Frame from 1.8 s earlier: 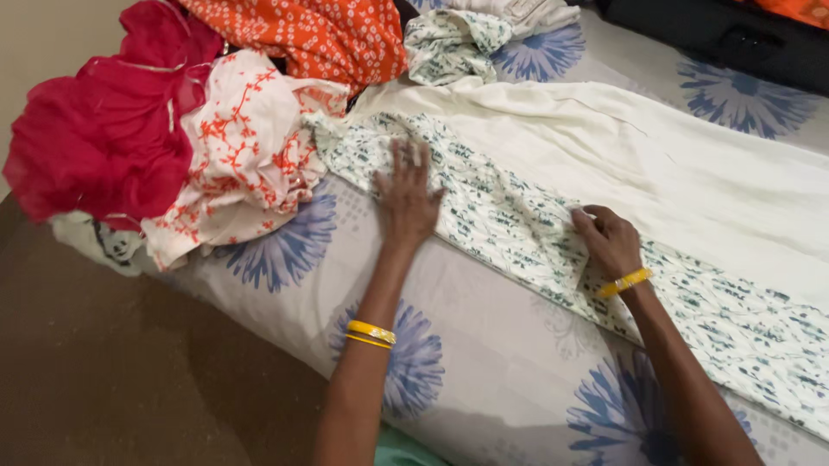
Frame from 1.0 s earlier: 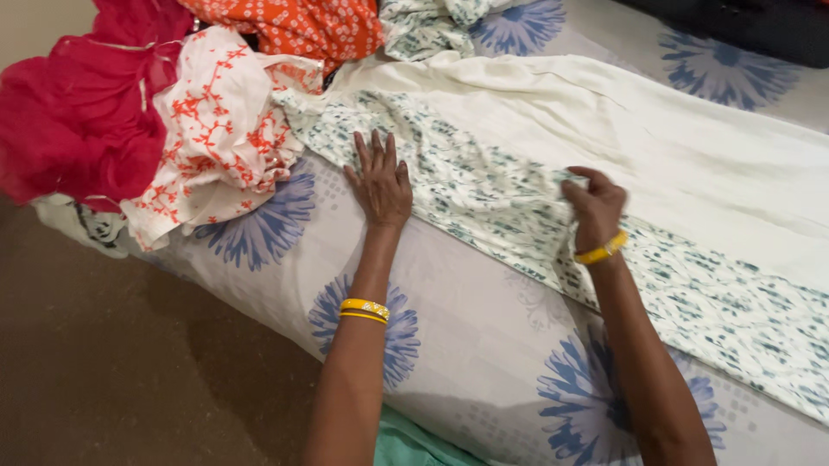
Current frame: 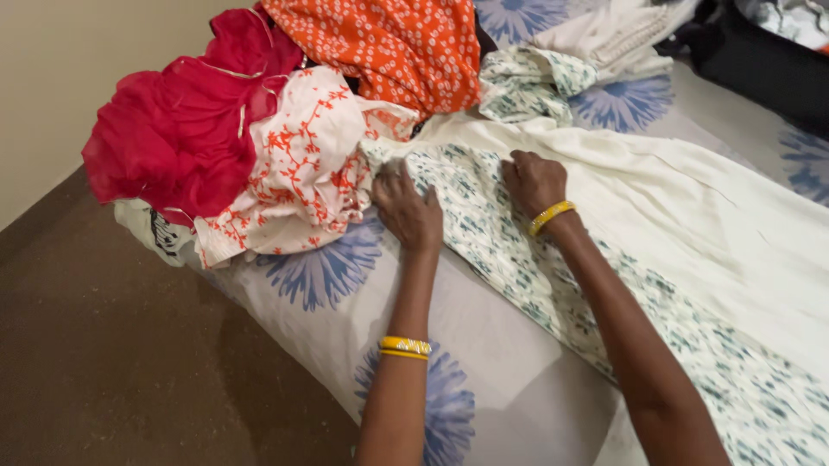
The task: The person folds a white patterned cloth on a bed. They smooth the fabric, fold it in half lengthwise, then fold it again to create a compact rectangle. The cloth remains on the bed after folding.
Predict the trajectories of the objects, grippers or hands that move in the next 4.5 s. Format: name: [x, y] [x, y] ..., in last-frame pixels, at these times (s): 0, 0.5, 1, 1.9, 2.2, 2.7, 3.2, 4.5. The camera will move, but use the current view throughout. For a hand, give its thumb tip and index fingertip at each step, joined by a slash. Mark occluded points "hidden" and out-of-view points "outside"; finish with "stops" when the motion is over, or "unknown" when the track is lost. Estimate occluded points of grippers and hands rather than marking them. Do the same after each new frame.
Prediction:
white cloth with green pattern: [635, 265] [632, 257] [686, 283] [715, 315] [719, 317] [717, 315] [720, 307] [715, 337]
left hand: [437, 186]/[403, 157] [450, 190]/[415, 156] [441, 194]/[416, 159] [503, 225]/[502, 189] [503, 225]/[499, 187] [508, 224]/[502, 183] [492, 168]/[490, 148] [530, 249]/[517, 205]
right hand: [504, 163]/[512, 159] [518, 152]/[520, 154] [522, 236]/[538, 203] [646, 286]/[651, 283] [671, 294]/[674, 298] [638, 271]/[645, 275] [651, 283]/[656, 289] [621, 342]/[643, 307]

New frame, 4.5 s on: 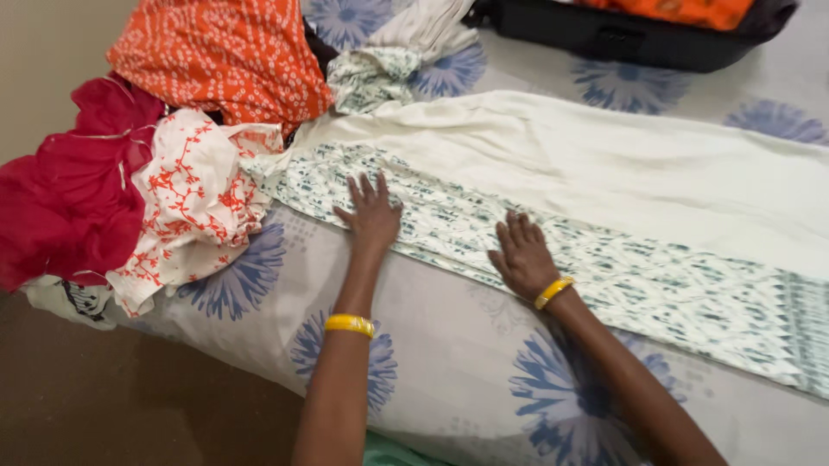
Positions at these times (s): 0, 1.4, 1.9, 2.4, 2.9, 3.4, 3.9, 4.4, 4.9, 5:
white cloth with green pattern: [551, 223] [572, 220] [558, 204] [552, 213] [562, 218] [559, 213] [555, 216] [566, 224] [549, 235] [562, 241]
left hand: [403, 202]/[383, 171] [643, 316]/[641, 270] [609, 141]/[607, 115] [611, 133]/[618, 130] [619, 197]/[629, 195] [627, 185]/[636, 175] [650, 181]/[657, 171] [625, 236]/[628, 235] [601, 299]/[599, 296] [617, 305]/[611, 300]
right hand: [492, 252]/[501, 220] [650, 218]/[653, 224] [662, 193]/[658, 200] [668, 187]/[664, 195] [685, 188]/[680, 176] [743, 175]/[748, 166] outside outside outside outside

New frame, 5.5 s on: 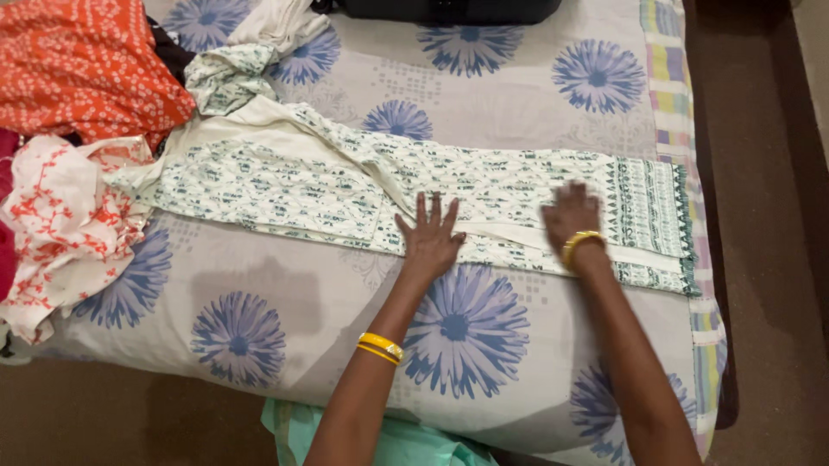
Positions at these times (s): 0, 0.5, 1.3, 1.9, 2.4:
white cloth with green pattern: [408, 201] [412, 203] [379, 193] [365, 198] [361, 189]
left hand: [465, 235]/[455, 200] [443, 244]/[432, 215] [313, 192]/[298, 160] [280, 158]/[267, 156] [269, 113]/[258, 124]
right hand: [545, 209]/[562, 188] [552, 204]/[557, 194] [342, 149]/[344, 148] [288, 203]/[289, 197] [289, 201]/[284, 189]

